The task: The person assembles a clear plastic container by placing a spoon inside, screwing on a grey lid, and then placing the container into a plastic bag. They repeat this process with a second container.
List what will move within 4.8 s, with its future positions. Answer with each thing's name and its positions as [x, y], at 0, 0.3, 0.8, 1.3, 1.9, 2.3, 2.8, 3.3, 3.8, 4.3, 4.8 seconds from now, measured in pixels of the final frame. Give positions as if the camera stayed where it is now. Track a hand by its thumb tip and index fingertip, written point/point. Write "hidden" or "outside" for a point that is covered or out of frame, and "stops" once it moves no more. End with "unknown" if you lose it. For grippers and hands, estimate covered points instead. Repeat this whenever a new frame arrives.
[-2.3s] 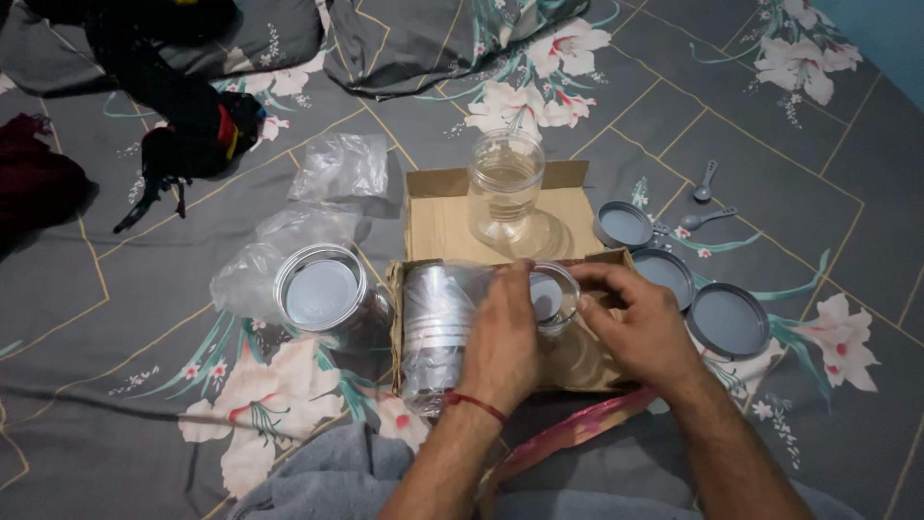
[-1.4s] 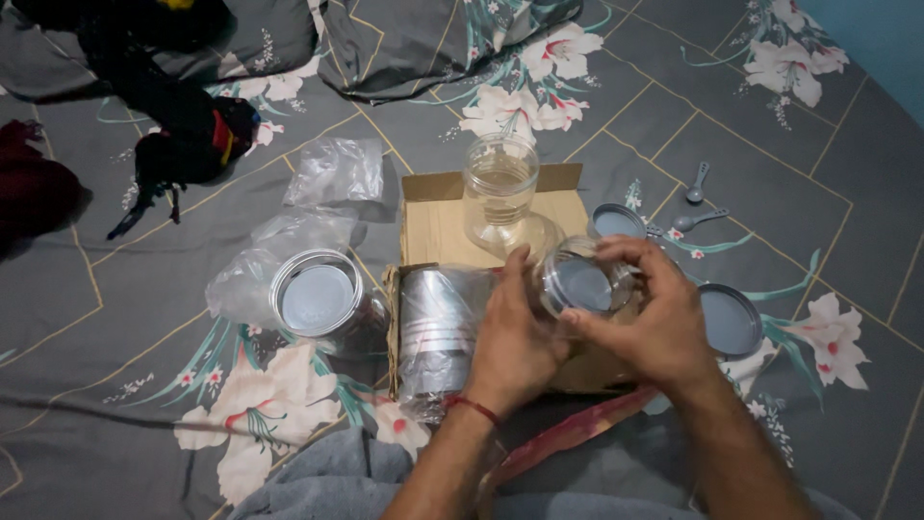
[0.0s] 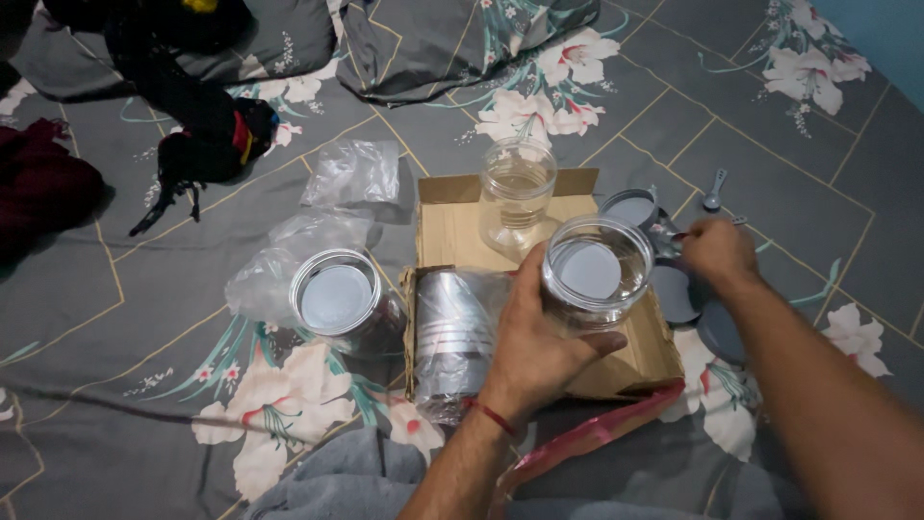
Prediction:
clear plastic jar: [593, 274] [590, 272] [580, 267] [600, 289] [614, 307] [622, 309] [626, 301] [630, 304] [620, 304] [616, 304] [586, 276]
grey plastic spoon: hidden [699, 241] [701, 241] [659, 264] [619, 274] hidden hidden hidden hidden hidden hidden
grey plastic spoon: hidden [701, 221] [763, 202] [699, 257] [617, 261] [640, 262] [778, 207] [743, 254] [635, 277] [626, 266] hidden
left hand: [623, 341]/[554, 239] [619, 336]/[556, 237] [609, 330]/[543, 237] [612, 334]/[552, 254] [632, 351]/[577, 268] [624, 352]/[577, 266] [631, 351]/[574, 263] [629, 357]/[585, 270] [623, 353]/[578, 269] [620, 346]/[576, 267] [603, 327]/[541, 246]
right hand: [686, 240]/[687, 236] [710, 246]/[718, 242] [752, 243]/[765, 225] [701, 264]/[725, 270] [650, 292]/[649, 264] [668, 285]/[671, 260] [754, 248]/[728, 257] [702, 269]/[755, 209] [664, 280]/[649, 260] [647, 283]/[645, 264] [650, 284]/[643, 264]

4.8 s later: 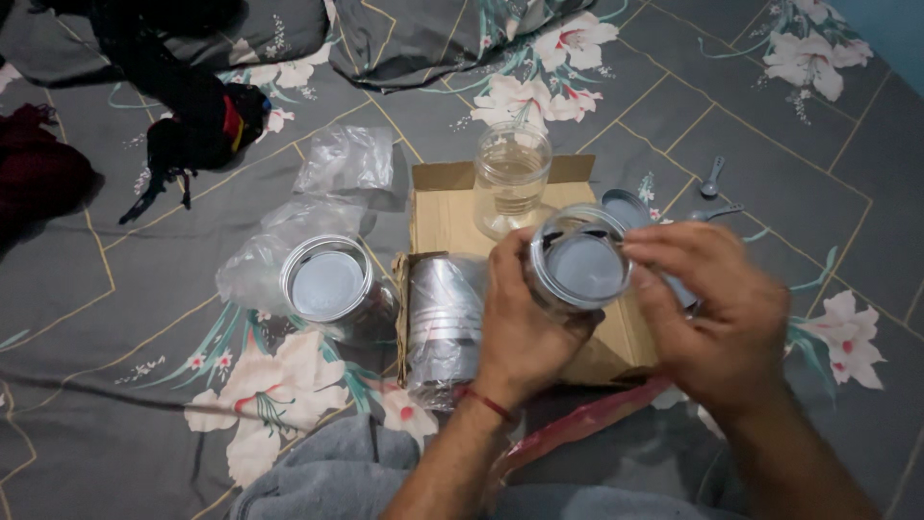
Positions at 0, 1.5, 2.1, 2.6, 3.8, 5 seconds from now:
clear plastic jar: [577, 263] [590, 271] [593, 271] [601, 279] [604, 278] [605, 271]
grey plastic spoon: [712, 212] hidden [711, 262] [666, 251] hidden hidden
left hand: [594, 314]/[532, 233] [609, 329]/[543, 236] [606, 327]/[545, 236] [611, 333]/[554, 237] [612, 328]/[554, 235] [611, 322]/[550, 227]
right hand: [640, 269]/[633, 249] [698, 207]/[704, 182] [764, 251]/[774, 248] [693, 245]/[709, 236] [730, 225]/[720, 220] [673, 225]/[685, 179]

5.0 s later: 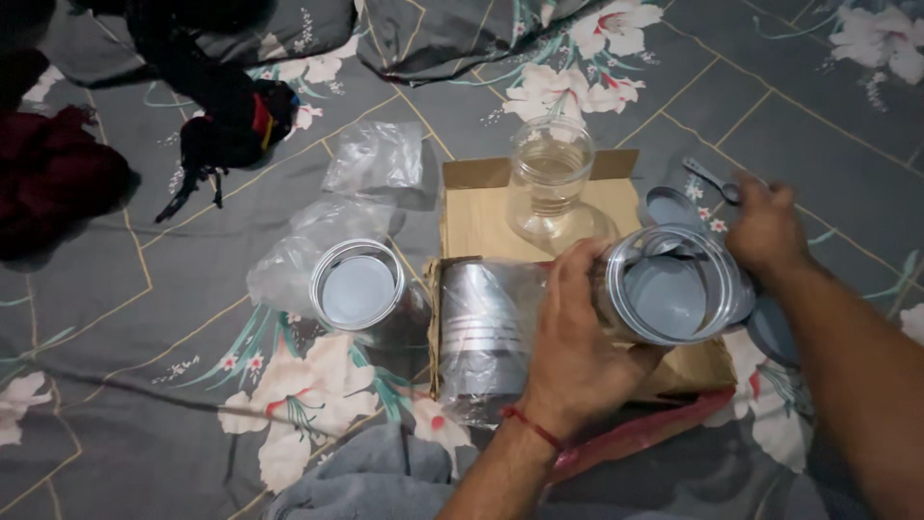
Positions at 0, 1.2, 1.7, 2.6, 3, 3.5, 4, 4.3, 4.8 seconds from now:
clear plastic jar: [663, 287] [638, 289] [636, 295] [649, 301] [578, 265] [569, 258] [578, 259] [582, 260] [605, 271]
small grey lid: [671, 208] [671, 208] [671, 208] [671, 208] [671, 208] [671, 208] [669, 214] [738, 177] [764, 270]
grey plastic spoon: [715, 182] [707, 283] [643, 295] [673, 278] hidden hidden hidden hidden hidden
left hand: [667, 343]/[602, 239] [648, 336]/[582, 245] [643, 337]/[596, 250] [643, 349]/[600, 255] [641, 317]/[541, 230] [624, 309]/[530, 225] [625, 313]/[532, 223] [627, 317]/[536, 225] [638, 327]/[556, 234]
right hand: [728, 227]/[744, 176] [759, 289]/[780, 252] [663, 313]/[675, 278] [693, 292]/[711, 266] [867, 238]/[874, 209] [699, 289]/[703, 278] [661, 249]/[676, 212] [718, 208]/[737, 206] [735, 322]/[763, 297]

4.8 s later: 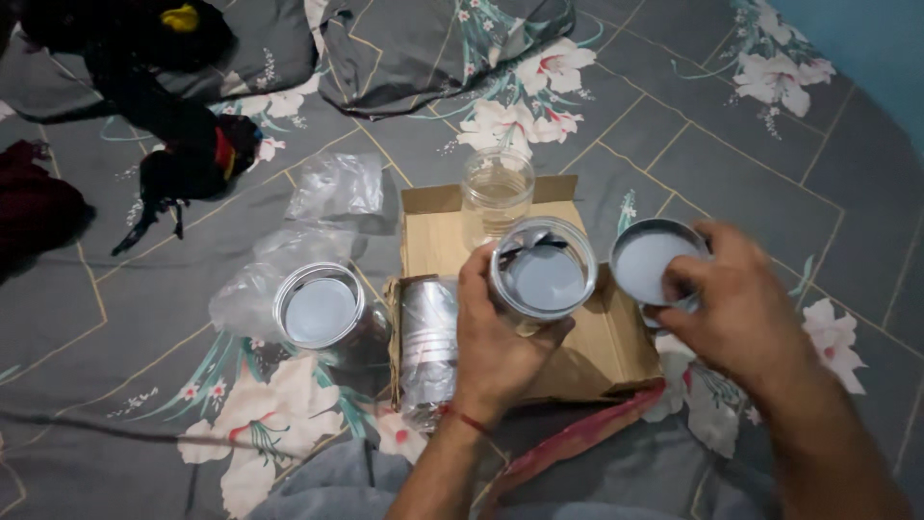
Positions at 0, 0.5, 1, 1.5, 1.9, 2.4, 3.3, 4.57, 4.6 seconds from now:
clear plastic jar: [540, 274] [524, 265] [558, 292] [554, 303] stops
small grey lid: [658, 263] [627, 264] [602, 259] [584, 273] [596, 271] [593, 272] stops
left hand: [571, 322]/[496, 244] [563, 313]/[495, 244] [576, 341]/[526, 262] [563, 342]/[527, 263] [552, 337]/[531, 261] [546, 340]/[539, 259] stops
right hand: [655, 315]/[674, 291] [623, 341]/[637, 292] [596, 355]/[625, 238] [595, 363]/[622, 249] [605, 360]/[623, 249] [590, 359]/[618, 249] [609, 367]/[627, 237] [597, 365]/[616, 255] [597, 363]/[617, 257]

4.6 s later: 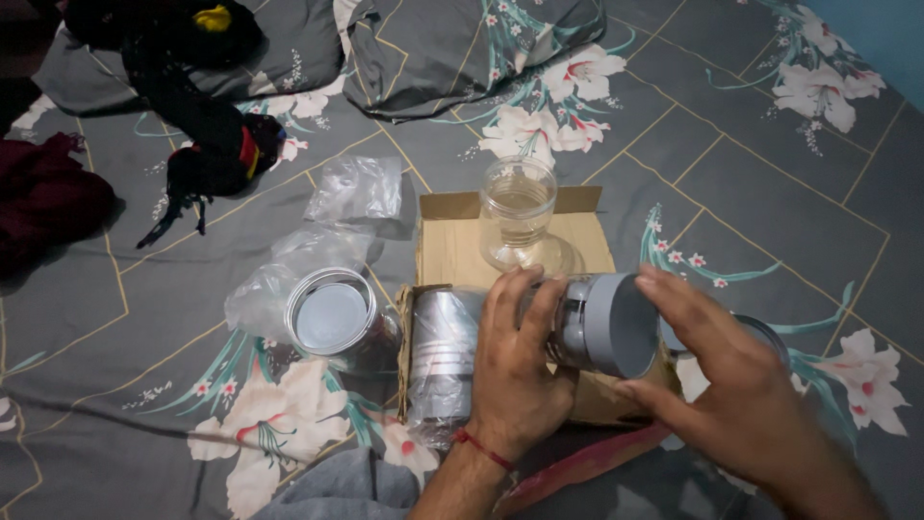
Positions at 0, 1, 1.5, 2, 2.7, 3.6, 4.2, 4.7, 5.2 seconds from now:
small grey lid: [622, 325] [623, 326] [621, 327] [624, 329] [644, 336] [632, 344] [629, 340] stops
left hand: [562, 359]/[560, 278] [564, 362]/[563, 281] [564, 360]/[563, 280] [562, 361]/[564, 282] [517, 296]/[533, 267] [513, 293]/[530, 276] stops
right hand: [622, 391]/[648, 280] [620, 399]/[647, 277] [614, 392]/[644, 278] [618, 398]/[640, 275] [631, 400]/[641, 279] [612, 399]/[635, 274] [621, 411]/[636, 288] [623, 397]/[642, 274] [619, 387]/[645, 273]

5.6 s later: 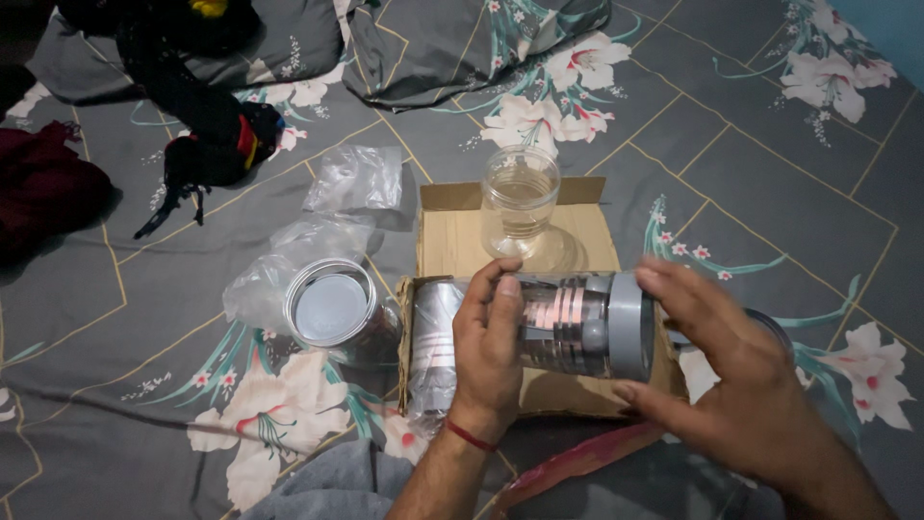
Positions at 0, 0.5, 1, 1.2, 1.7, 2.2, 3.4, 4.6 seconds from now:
clear plastic jar: [570, 324] [579, 325] [580, 327] [576, 326] [575, 331] [588, 331] [577, 328] [406, 313]
small grey lid: [631, 326] [640, 329] [639, 333] [634, 331] [635, 338] [651, 335] [635, 329] [426, 292]
left hand: [509, 285]/[523, 263] [519, 287]/[528, 265] [520, 290]/[527, 266] [514, 285]/[522, 263] [519, 284]/[536, 270] [523, 289]/[535, 268] [519, 296]/[535, 281] [327, 263]/[391, 228]
right hand: [624, 397]/[649, 271] [626, 366]/[648, 267] [617, 372]/[650, 265] [623, 387]/[653, 259] [615, 390]/[642, 269] [637, 371]/[667, 270] [612, 366]/[642, 265] outside/[519, 395]

